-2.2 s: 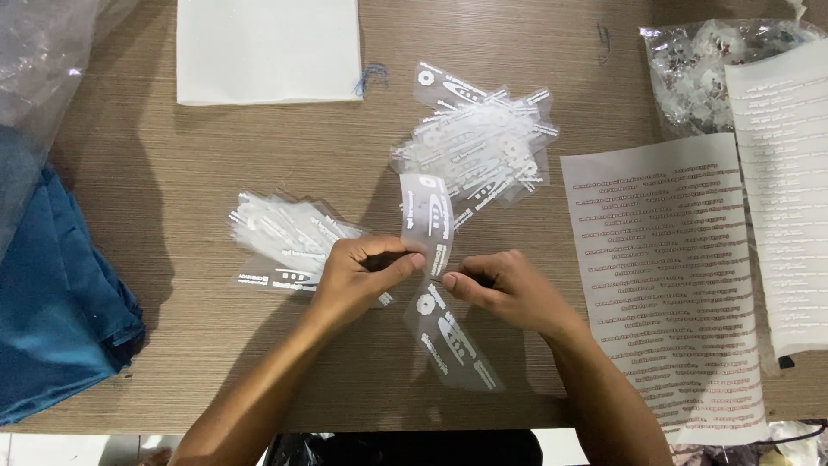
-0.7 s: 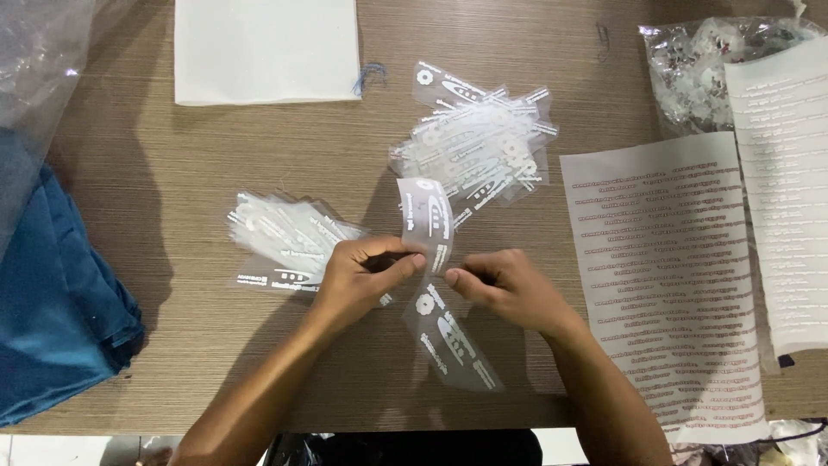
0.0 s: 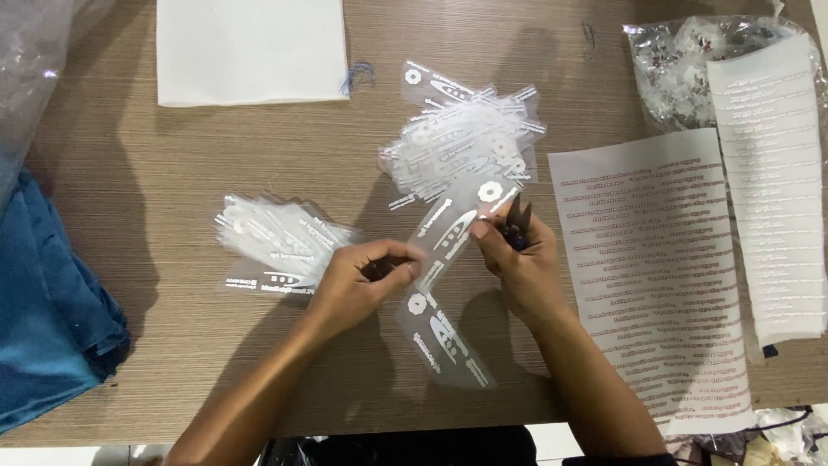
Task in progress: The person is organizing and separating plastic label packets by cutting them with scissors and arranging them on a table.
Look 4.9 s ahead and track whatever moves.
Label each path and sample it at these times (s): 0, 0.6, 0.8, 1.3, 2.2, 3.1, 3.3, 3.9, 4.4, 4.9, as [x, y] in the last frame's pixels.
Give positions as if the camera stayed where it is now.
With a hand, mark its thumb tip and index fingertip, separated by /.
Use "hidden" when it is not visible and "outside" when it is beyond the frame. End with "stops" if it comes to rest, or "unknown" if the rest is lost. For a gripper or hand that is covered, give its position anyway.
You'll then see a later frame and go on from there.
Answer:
translucent plastic label with white print: [458, 228] [454, 227] [459, 230] [414, 218] [383, 233] [382, 231] [379, 234] [384, 237] stops
small black thread snips: [517, 223] [522, 217] [535, 214] [502, 232] [459, 246] [456, 248] [456, 249] [453, 248] [450, 248] [448, 243]
left hand: [413, 274]/[418, 261] [409, 264]/[414, 255] [408, 263]/[413, 254] [390, 283]/[410, 250] [401, 249]/[400, 264] [401, 259]/[389, 274] [414, 257]/[399, 273] [418, 261]/[404, 277] stops
right hand: [475, 225]/[486, 230] [482, 217]/[486, 215] [496, 211]/[498, 215] [456, 238]/[466, 245] [461, 239]/[458, 273] [456, 245]/[457, 281] [456, 246]/[459, 281] [453, 245]/[456, 281] stops

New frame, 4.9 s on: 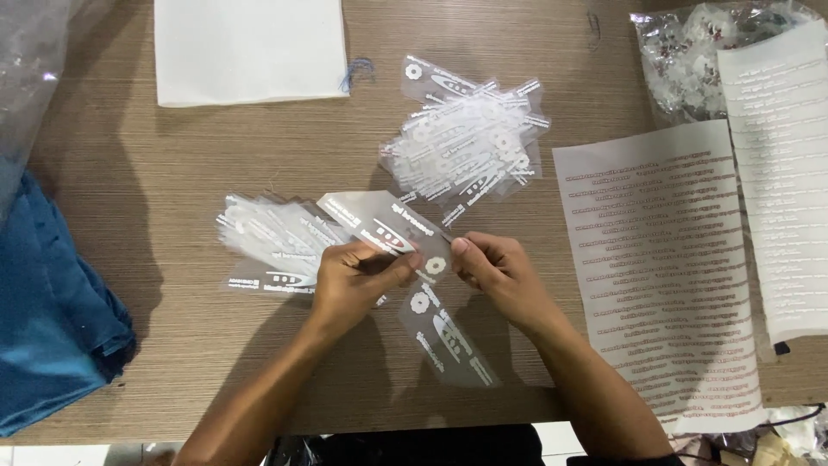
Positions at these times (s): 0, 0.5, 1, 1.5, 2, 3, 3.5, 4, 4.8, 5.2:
translucent plastic label with white print: [389, 233] [396, 234] [395, 237] [393, 241] [399, 244] [408, 259] [412, 266] [418, 267] [430, 283] [423, 271]
left hand: [424, 260]/[411, 273] [427, 259]/[416, 274] [426, 262]/[419, 274] [424, 259]/[418, 274] [434, 264]/[425, 279] [425, 263]/[413, 285] [433, 271]/[430, 278] [433, 260]/[434, 265] [442, 271]/[443, 270] [429, 261]/[421, 267]

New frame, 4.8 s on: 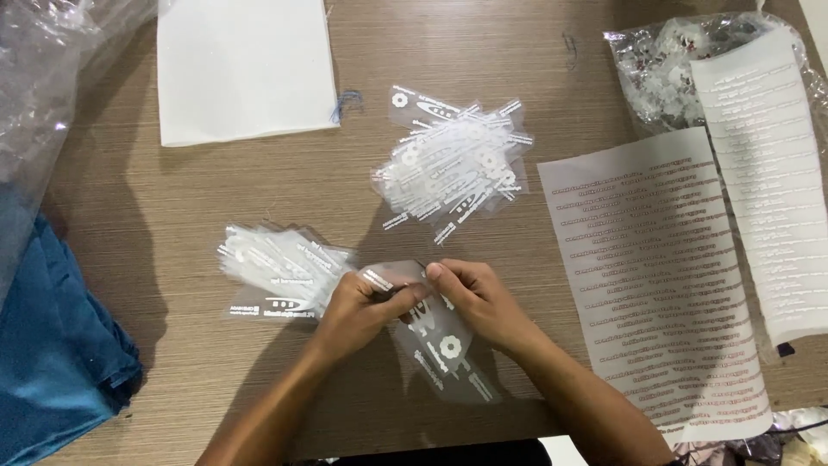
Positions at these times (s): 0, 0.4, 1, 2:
translucent plastic label with white print: [419, 303] [412, 290] [352, 226] [394, 236]
small black thread snips: [428, 269] [436, 254] [463, 266] [494, 252]
left hand: [430, 290]/[431, 289] [417, 281]/[411, 287] [347, 228]/[354, 224] [380, 248]/[377, 243]
right hand: [428, 263]/[437, 302] [440, 254]/[444, 293] [432, 286]/[441, 244] [454, 246]/[457, 234]

